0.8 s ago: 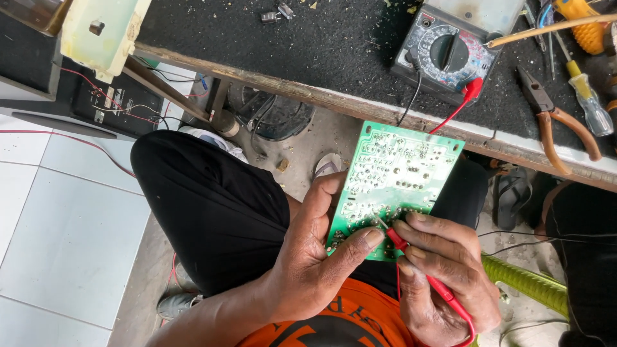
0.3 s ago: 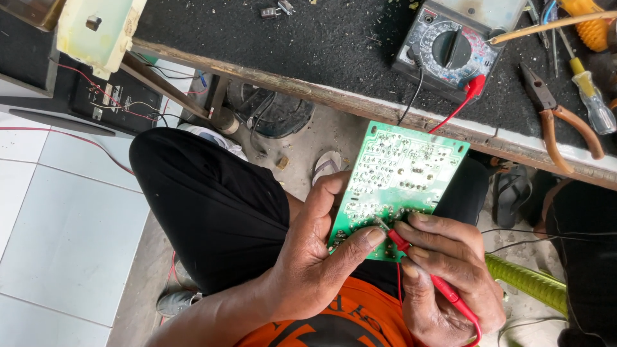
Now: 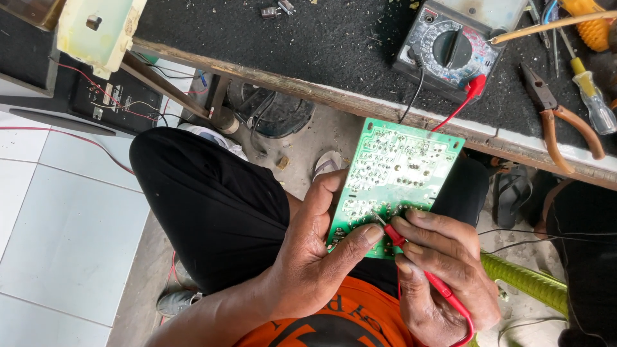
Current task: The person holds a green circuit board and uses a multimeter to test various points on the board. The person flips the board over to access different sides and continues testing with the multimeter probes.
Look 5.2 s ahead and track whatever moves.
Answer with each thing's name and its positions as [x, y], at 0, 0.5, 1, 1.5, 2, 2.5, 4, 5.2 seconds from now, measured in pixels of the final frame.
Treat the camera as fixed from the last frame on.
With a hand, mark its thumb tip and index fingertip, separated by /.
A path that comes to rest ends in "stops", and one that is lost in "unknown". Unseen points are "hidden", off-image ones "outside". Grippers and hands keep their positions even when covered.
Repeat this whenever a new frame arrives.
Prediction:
green circuit board: [393, 187] [393, 187] [392, 186] [401, 191] [404, 196] stops
red multimeter probe: [425, 271] [421, 274] [423, 273] [436, 273] [442, 282] [435, 275] [429, 278] [436, 281]
right hand: [401, 261]/[408, 251] [401, 261]/[406, 255] [405, 262]/[411, 254] [411, 261]/[419, 255] [423, 276]/[429, 268] [414, 268]/[420, 261] [411, 270]/[414, 258] [417, 272]/[422, 264]

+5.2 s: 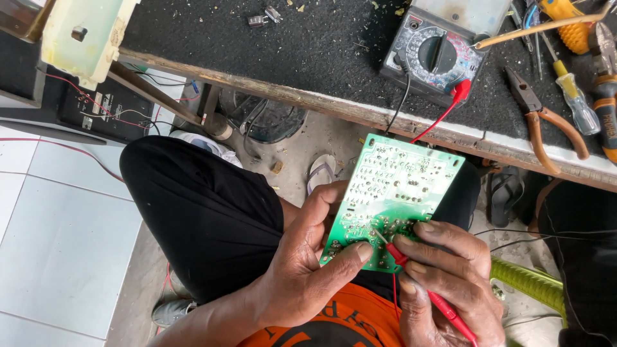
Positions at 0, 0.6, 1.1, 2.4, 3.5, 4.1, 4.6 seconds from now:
red multimeter probe: [425, 286] [420, 282] [419, 282] [461, 275] [445, 262] [441, 261] [436, 266]
left hand: [364, 247]/[368, 190] [364, 248]/[368, 188] [363, 247]/[366, 191] [363, 245]/[359, 184] [381, 256]/[352, 181] [382, 267]/[360, 195] [382, 266]/[360, 194]
right hand: [406, 278]/[411, 270] [399, 272]/[403, 264] [401, 272]/[405, 265] [450, 273]/[455, 261] [436, 259]/[440, 247] [432, 258]/[435, 247] [428, 264]/[431, 251]

